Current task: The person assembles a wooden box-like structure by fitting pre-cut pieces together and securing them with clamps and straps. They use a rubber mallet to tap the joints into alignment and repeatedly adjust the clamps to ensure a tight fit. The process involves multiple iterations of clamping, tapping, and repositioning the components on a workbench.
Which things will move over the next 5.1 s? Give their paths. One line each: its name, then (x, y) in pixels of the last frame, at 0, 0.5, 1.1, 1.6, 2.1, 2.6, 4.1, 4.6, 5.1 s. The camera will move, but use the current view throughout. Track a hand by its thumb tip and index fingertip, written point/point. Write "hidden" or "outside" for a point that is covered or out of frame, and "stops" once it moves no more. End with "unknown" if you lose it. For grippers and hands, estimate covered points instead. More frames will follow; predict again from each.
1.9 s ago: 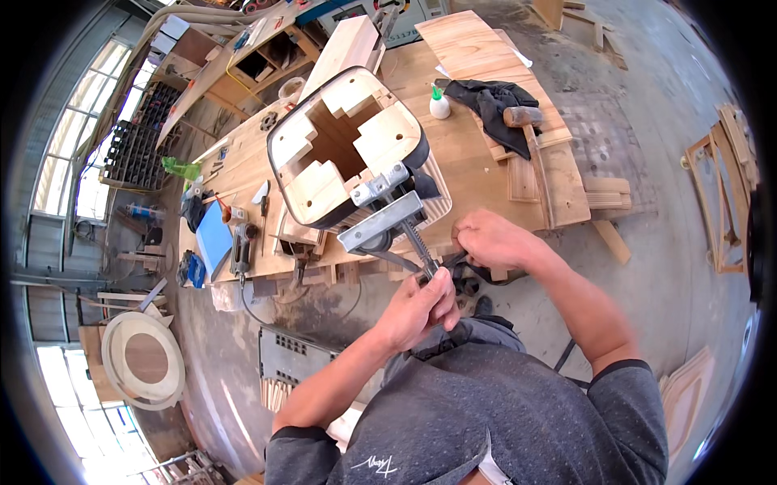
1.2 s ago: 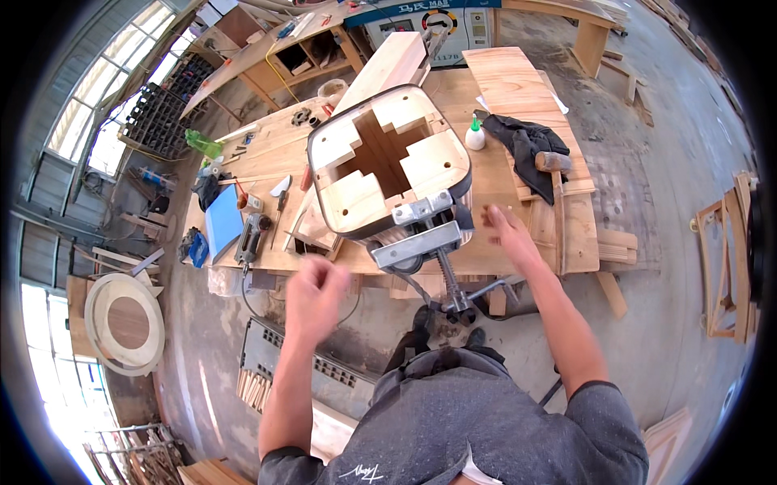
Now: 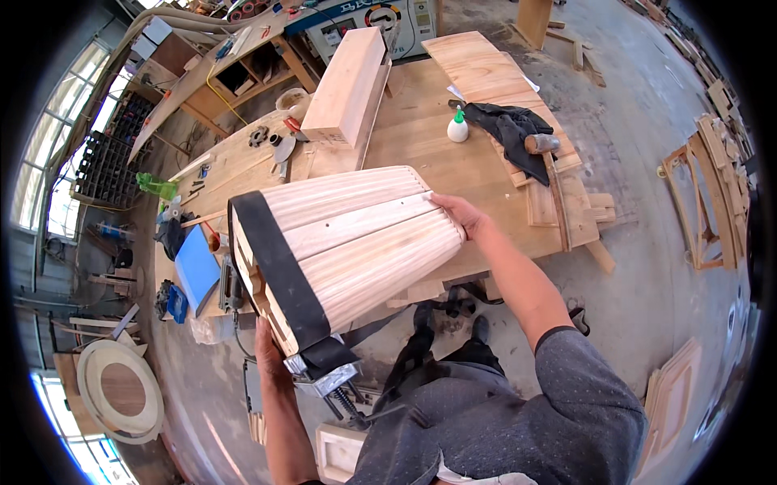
fluted hollow wooden box: (346, 249) (390, 221) (455, 176) (429, 219) (412, 232) (432, 218) (434, 188) (448, 178) (449, 188)
black strap clamp with metal crank: (330, 378) (333, 362) (411, 300) (416, 308) (411, 311) (431, 313) hidden hidden (461, 299)
left hand: (262, 317)/(276, 304) (315, 299)/(335, 288) (466, 244)/(488, 240) (468, 288)/(485, 283) (443, 314)/(456, 305) (376, 337)/(380, 337) (382, 208)/(345, 158) (365, 201)/(344, 150) (360, 199)/(342, 145)
right hand: (430, 196)/(415, 207) (483, 168)/(466, 172) (448, 98)/(471, 82) (385, 177)/(395, 125) (346, 216)/(371, 177) (368, 199)/(383, 160) (500, 113)/(480, 104) (512, 110)/(475, 101) (504, 106)/(472, 102)

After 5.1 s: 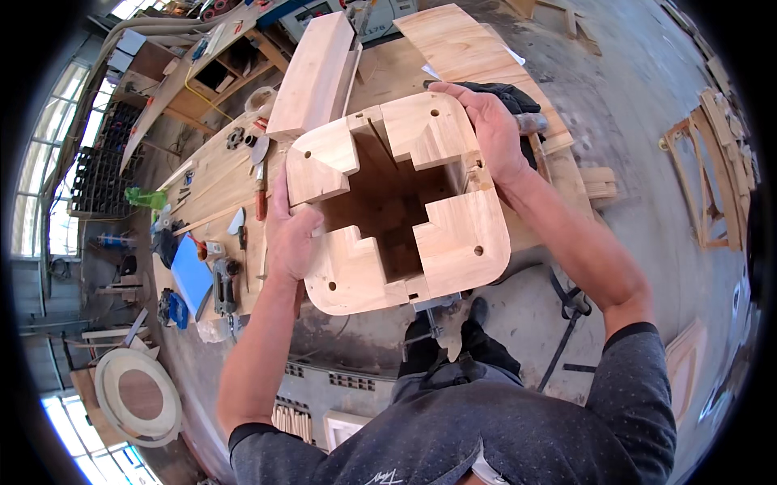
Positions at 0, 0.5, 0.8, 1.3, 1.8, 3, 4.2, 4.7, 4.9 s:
fluted hollow wooden box: (396, 202) (397, 209) (398, 218) (546, 449) hidden hidden hidden hidden hidden
fluted hollow wooden box: hidden hidden (552, 473) (552, 473) (552, 473) (552, 473) outside (540, 484) (549, 481)
black strap clamp with metal crank: hidden hidden hidden (548, 447) (548, 447) (548, 447) (542, 448) (561, 447) (568, 448)
left hand: (313, 215)/(293, 157) (316, 205)/(300, 153) (307, 198)/(295, 153) (543, 427)/(547, 381) (549, 419)/(558, 413) (566, 460)/(575, 453) (546, 471)/(545, 462) (561, 473)/(562, 467) (564, 484)/(565, 479)
right hand: (466, 93)/(428, 92) (479, 93)/(455, 83) (540, 204)/(529, 179) (469, 398)/(470, 391) (513, 469)/(511, 463) outside outside outside (524, 483)/(520, 474)

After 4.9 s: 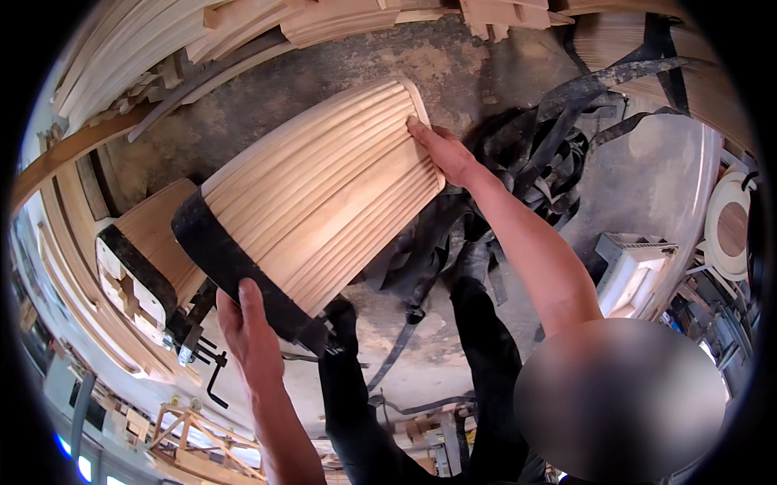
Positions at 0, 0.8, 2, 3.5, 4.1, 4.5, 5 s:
fluted hollow wooden box: (316, 206) (358, 157) stops
black strap clamp with metal crank: (318, 336) (422, 260) (401, 241) (388, 250) (393, 265) (392, 267) (411, 261)
left hand: (244, 277)/(248, 268) (494, 166)/(452, 148) (426, 281)/(411, 242) (403, 288)/(397, 260) (405, 299)/(400, 269) (405, 295)/(393, 253) (383, 286)/(374, 263)
right hand: (409, 122)/(412, 134) (465, 246)/(434, 244) (410, 274)/(410, 275) (496, 321)/(500, 325) (455, 373)/(455, 377) (431, 367)/(421, 376) (437, 276)/(432, 255)

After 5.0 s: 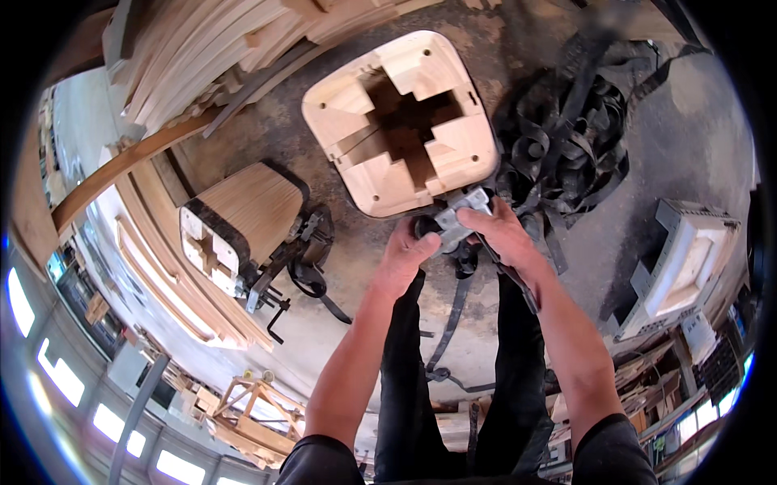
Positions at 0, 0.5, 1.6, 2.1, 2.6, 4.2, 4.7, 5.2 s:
black strap clamp with metal crank: (461, 218) (459, 220) (612, 458) outside outside outside outside outside
left hand: (420, 226)/(416, 211) (358, 190)/(352, 182) (521, 378)/(535, 341) (679, 445)/(680, 434) outside outside outside outside
right hand: (460, 211)/(464, 200) (467, 206)/(469, 201) (603, 471)/(642, 426) outside outside outside outside outside

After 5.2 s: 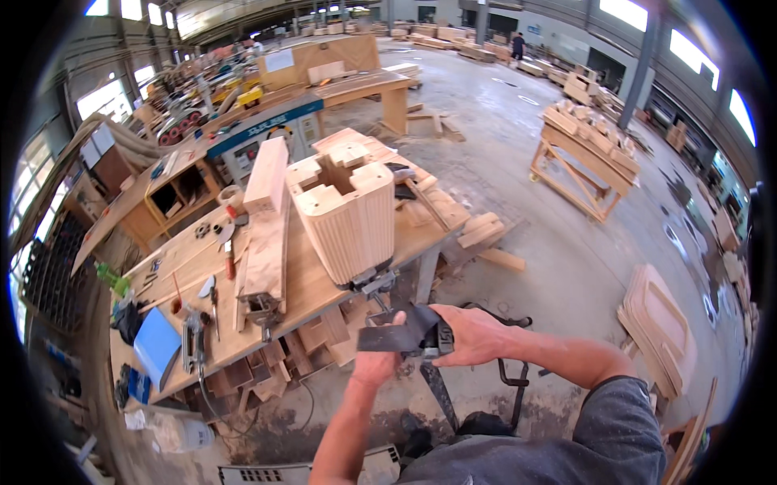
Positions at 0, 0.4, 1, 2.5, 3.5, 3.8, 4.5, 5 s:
black strap clamp with metal crank: (427, 336) (467, 312) (499, 282) (410, 228) (401, 226) (407, 225) (418, 230) (420, 230)
left hand: (397, 346)/(402, 317) (393, 339)/(391, 305) (383, 336)/(368, 336) (328, 150)/(343, 145) (285, 183)/(299, 177) (282, 204)/(288, 200) (297, 224)/(303, 236) (301, 225)/(306, 239)
right hand: (439, 362)/(431, 310) (473, 332)/(476, 270) (501, 309)/(489, 230) (404, 217)/(418, 209) (401, 217)/(412, 211) (409, 215)/(418, 220) (419, 212)/(421, 226) (424, 212)/(423, 224)

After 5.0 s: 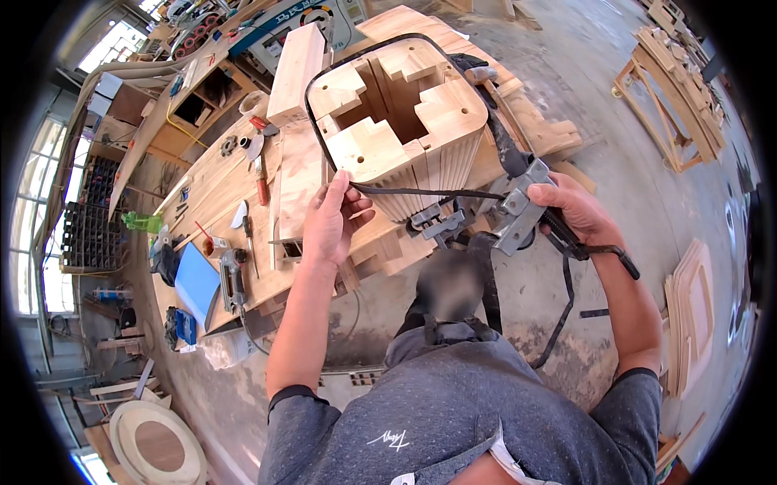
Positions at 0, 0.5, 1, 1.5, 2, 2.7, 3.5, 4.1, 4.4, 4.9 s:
black strap clamp with metal crank: (520, 206) (521, 205) (461, 197) (438, 184) (435, 179) (436, 186) (447, 189) (443, 185) (449, 193) (449, 185)
left hand: (341, 174)/(349, 190) (508, 262)/(492, 238) (373, 249)/(370, 245) (338, 230)/(339, 213) (395, 228)/(380, 208) (389, 195)/(407, 222) (396, 194)/(410, 224) (390, 190)/(412, 226) (396, 195)/(410, 226) (395, 191)/(418, 228)
right hand: (533, 187)/(522, 191) (532, 186)/(521, 193) (478, 173)/(471, 196) (454, 157)/(448, 181) (449, 155)/(443, 187) (469, 164)/(458, 178) (505, 259)/(491, 260) (487, 262)/(514, 241) (498, 262)/(516, 256) (509, 253)/(479, 265)

